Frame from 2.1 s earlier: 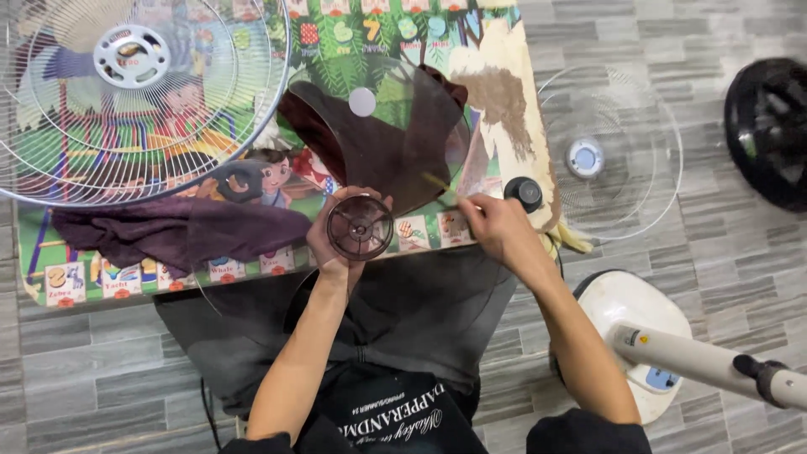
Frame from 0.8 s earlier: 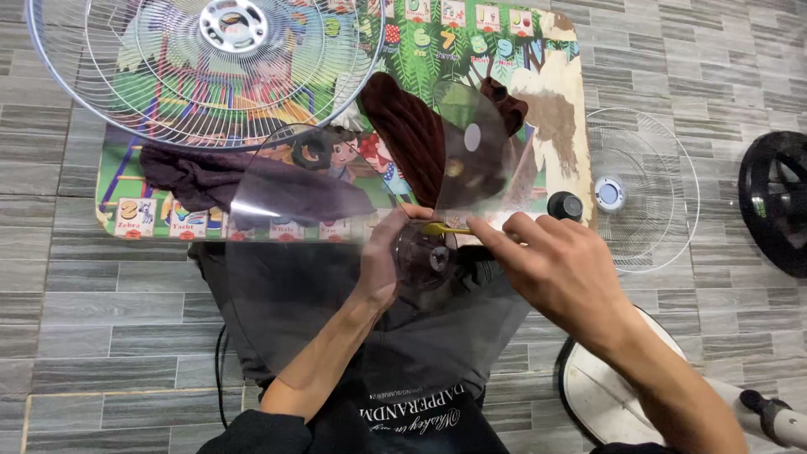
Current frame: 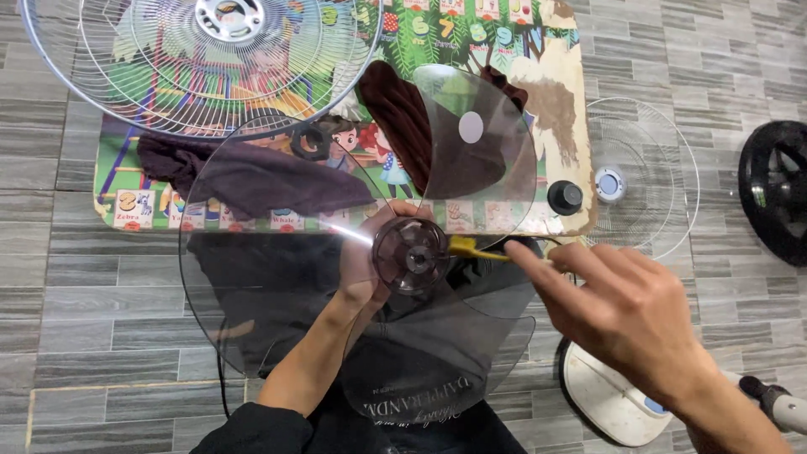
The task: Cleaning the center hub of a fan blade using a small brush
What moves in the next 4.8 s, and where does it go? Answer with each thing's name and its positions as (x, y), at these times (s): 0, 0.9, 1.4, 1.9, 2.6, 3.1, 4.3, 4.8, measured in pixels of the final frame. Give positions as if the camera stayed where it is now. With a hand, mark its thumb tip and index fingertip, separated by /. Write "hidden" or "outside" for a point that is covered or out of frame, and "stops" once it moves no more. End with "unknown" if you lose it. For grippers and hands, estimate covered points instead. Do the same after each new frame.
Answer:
translucent three-blade fan propeller: (411, 255) (399, 277) (380, 278) (391, 275) (385, 279) (372, 270) (361, 266) (365, 253)
yellow and white toothbrush: (507, 257) (474, 279) (515, 311) (458, 278) (444, 278) (437, 270) (449, 275) (460, 245)
left hand: (399, 225)/(419, 216) (369, 230)/(407, 232) (328, 237)/(380, 239) (351, 273)/(395, 260) (334, 272)/(384, 261) (321, 261)/(359, 254) (305, 265)/(341, 251) (315, 256)/(351, 230)
right hand: (549, 268)/(513, 242) (508, 305)/(510, 296) (562, 321)/(531, 292) (511, 314)/(477, 260) (492, 320)/(462, 262) (489, 292)/(454, 247) (492, 305)/(461, 257) (500, 285)/(469, 229)

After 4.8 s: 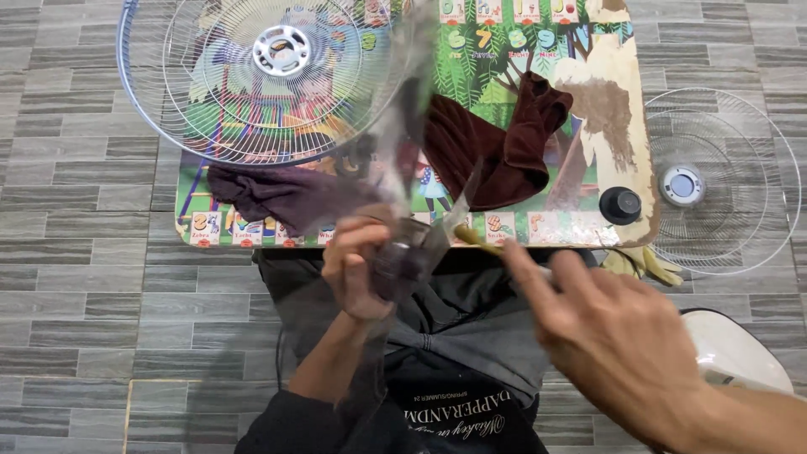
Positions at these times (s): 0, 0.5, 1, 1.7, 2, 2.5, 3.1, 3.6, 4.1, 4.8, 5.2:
translucent three-blade fan propeller: (401, 259) (402, 263) (399, 262) (404, 271) (401, 260) (358, 261) (186, 325) (289, 274) (340, 275) (331, 270) (317, 252)
yellow and white toothbrush: (501, 252) (473, 246) (484, 258) (499, 280) (502, 253) (523, 194) (423, 210) (490, 196) (420, 260) (447, 261) (441, 261)
left hand: (354, 261)/(389, 236) (351, 250)/(390, 229) (348, 266)/(386, 242) (369, 276)/(401, 244) (367, 266)/(387, 244) (288, 252)/(346, 233) (119, 322)/(144, 299) (236, 260)/(267, 241) (302, 256)/(341, 238) (289, 255)/(329, 237) (267, 238)/(301, 219)
right hand: (545, 294)/(509, 235) (537, 278)/(485, 221) (541, 287)/(493, 234) (546, 303)/(510, 257) (553, 291)/(520, 232) (533, 213)/(528, 190) (429, 218)/(422, 204) (502, 216)/(495, 193) (454, 274)/(430, 240) (468, 268)/(456, 247) (457, 262)/(445, 240)

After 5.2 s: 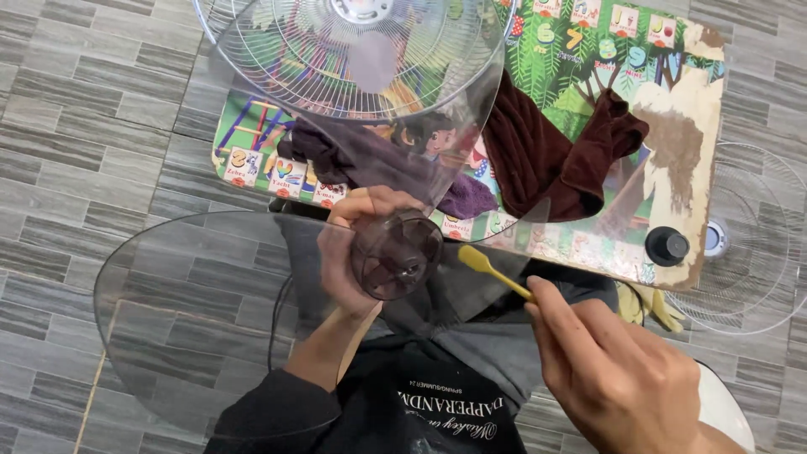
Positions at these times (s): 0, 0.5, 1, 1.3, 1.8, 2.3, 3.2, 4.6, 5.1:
translucent three-blade fan propeller: (396, 255) (406, 274) (407, 275) (433, 286) (393, 261) (395, 251) (431, 285) (405, 288) (409, 279)
yellow and white toothbrush: (527, 295) (478, 305) (493, 338) (472, 328) (492, 352) (475, 359) (489, 301) (512, 329) (491, 315)
left hand: (345, 226)/(386, 214) (347, 245)/(393, 247) (342, 243)/(396, 247) (378, 265)/(431, 264) (337, 213)/(386, 221) (348, 198)/(393, 210) (384, 274)/(423, 263) (330, 292)/(384, 279) (334, 260)/(396, 250)
right hand: (544, 301)/(540, 275) (499, 332)/(500, 321) (517, 349)/(514, 318) (503, 361)/(493, 321) (514, 370)/(517, 340) (508, 364)/(498, 333) (542, 328)/(516, 282) (573, 382)/(535, 322) (551, 368)/(518, 306)

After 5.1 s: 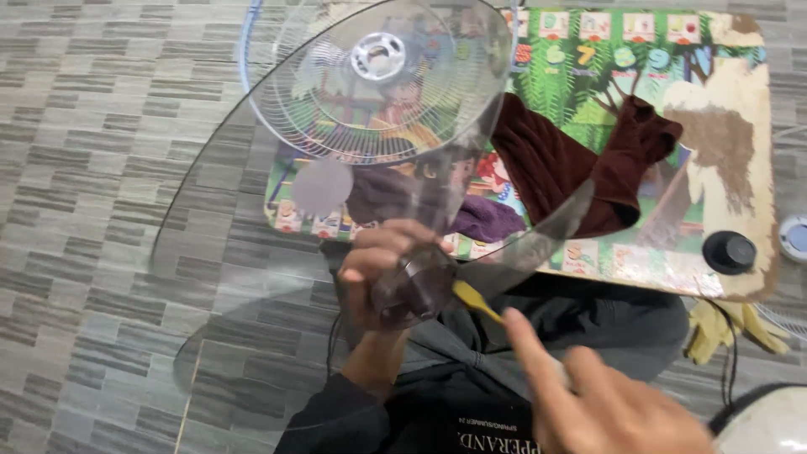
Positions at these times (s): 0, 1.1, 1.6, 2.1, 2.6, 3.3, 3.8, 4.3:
translucent three-blade fan propeller: (412, 286) (410, 247) (364, 252) (406, 255) (410, 248) (410, 253) (436, 274) (442, 274)
yellow and white toothbrush: (501, 319) (446, 362) (641, 203) (486, 224) (569, 223) (627, 215) (477, 250) (443, 244)
left hand: (348, 275)/(397, 261) (354, 231)/(394, 214) (336, 226)/(380, 208) (385, 223)/(426, 205) (391, 228)/(429, 209) (398, 228)/(428, 214) (437, 255)/(454, 247) (431, 236)/(453, 243)
right hand: (570, 370)/(522, 307) (514, 390)/(472, 344) (667, 245)/(657, 212) (490, 230)/(498, 231) (578, 228)/(602, 246) (638, 222)/(652, 222) (506, 259)/(499, 234) (475, 228)/(478, 227)

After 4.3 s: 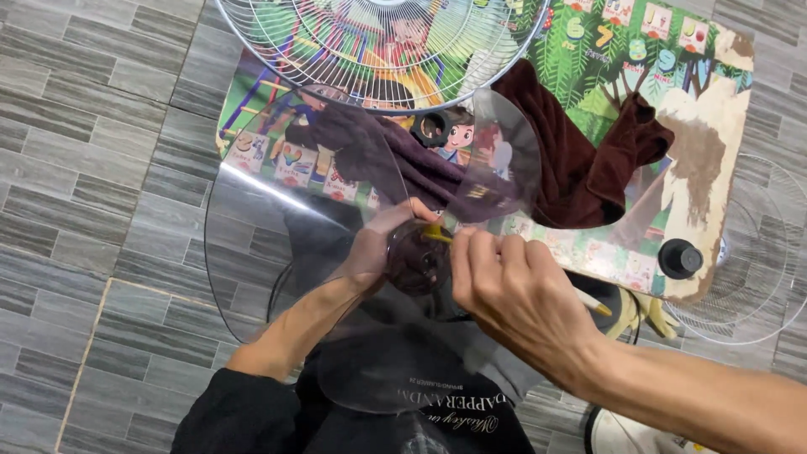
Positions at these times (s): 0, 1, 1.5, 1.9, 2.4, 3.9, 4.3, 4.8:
translucent three-blade fan propeller: (419, 259) (414, 274) (406, 259) (419, 264) (433, 252) (428, 275) (452, 304) (432, 303)
yellow and white toothbrush: (450, 240) (455, 266) (500, 253) (470, 297) (450, 267) (477, 343) (447, 363) (531, 379)
left hand: (413, 213)/(438, 226) (420, 228)/(438, 242) (377, 248)/(430, 226) (413, 221)/(442, 231) (404, 207)/(438, 208) (375, 234)/(423, 233) (393, 275)/(434, 279) (375, 257)/(421, 267)
right hand: (493, 230)/(498, 231) (494, 267)/(498, 263) (527, 248)/(524, 232) (488, 299)/(507, 299) (494, 276)/(491, 247) (485, 345)/(520, 333) (460, 358)/(495, 345) (548, 393)/(572, 363)

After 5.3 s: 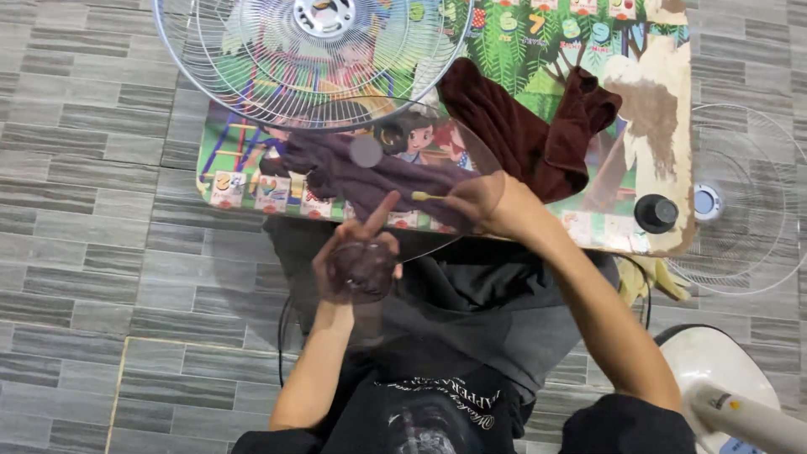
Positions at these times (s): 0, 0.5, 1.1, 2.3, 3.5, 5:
translucent three-blade fan propeller: (361, 269) (382, 256) (388, 268) (426, 267) (440, 262) (437, 266)
yellow and white toothbrush: (446, 198) (505, 211) (482, 279) (446, 272) (451, 273) (460, 249)
left hand: (338, 228)/(360, 243) (354, 226)/(377, 231) (357, 237)/(384, 240) (390, 229)/(424, 235) (404, 227)/(435, 227) (447, 214)/(457, 232)
right hand: (451, 203)/(455, 206) (507, 215)/(514, 223) (515, 297)/(502, 284) (477, 294)/(489, 303) (471, 302)/(488, 294) (510, 228)/(529, 248)

